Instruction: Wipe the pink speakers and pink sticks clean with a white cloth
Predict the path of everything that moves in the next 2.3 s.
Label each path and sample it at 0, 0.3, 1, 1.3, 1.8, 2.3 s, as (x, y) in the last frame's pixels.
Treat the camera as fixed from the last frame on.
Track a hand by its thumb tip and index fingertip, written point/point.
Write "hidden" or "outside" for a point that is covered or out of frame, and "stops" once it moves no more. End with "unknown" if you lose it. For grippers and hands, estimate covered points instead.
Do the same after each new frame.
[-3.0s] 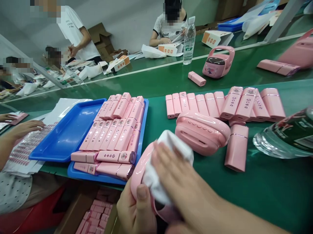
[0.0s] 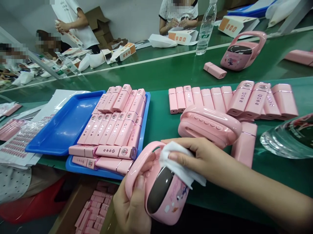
white cloth: (180, 164) (170, 169) (183, 161) (209, 195) (198, 198) (219, 185)
pink speaker with handle: (160, 185) (158, 185) (163, 192) (174, 227) outside outside
left hand: (144, 174)/(148, 165) (144, 174)/(148, 164) (145, 174)/(150, 170) (141, 197)/(148, 186) (169, 202)/(169, 181) (172, 195)/(177, 174)
right hand: (165, 156)/(159, 151) (159, 180)/(160, 140) (172, 154)/(159, 147) (197, 188)/(170, 155) outside/(177, 148) (196, 198)/(176, 159)

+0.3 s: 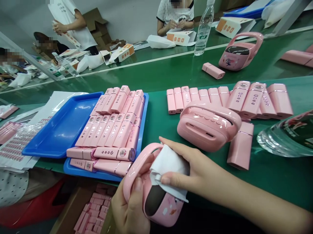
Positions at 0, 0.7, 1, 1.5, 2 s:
white cloth: (169, 170) (181, 162) (206, 196) (196, 199) (216, 186)
pink speaker with handle: (156, 187) (162, 194) (172, 229) outside outside
left hand: (142, 176)/(147, 166) (143, 176)/(148, 172) (139, 200)/(146, 189) (166, 205)/(167, 183) (170, 198)/(175, 175)
right hand: (157, 182)/(158, 141) (169, 156)/(157, 148) (195, 190)/(168, 156) outside/(175, 149) (193, 200)/(174, 161)

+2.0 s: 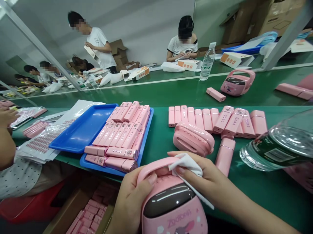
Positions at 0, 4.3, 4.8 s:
white cloth: (190, 172) hidden (211, 151)
pink speaker with handle: (171, 201) (172, 87) (172, 87)
pink speaker with handle: (193, 140) (186, 142) (178, 146)
left hand: (159, 172)/(165, 164) (181, 135)/(183, 140) (169, 145)/(180, 133)

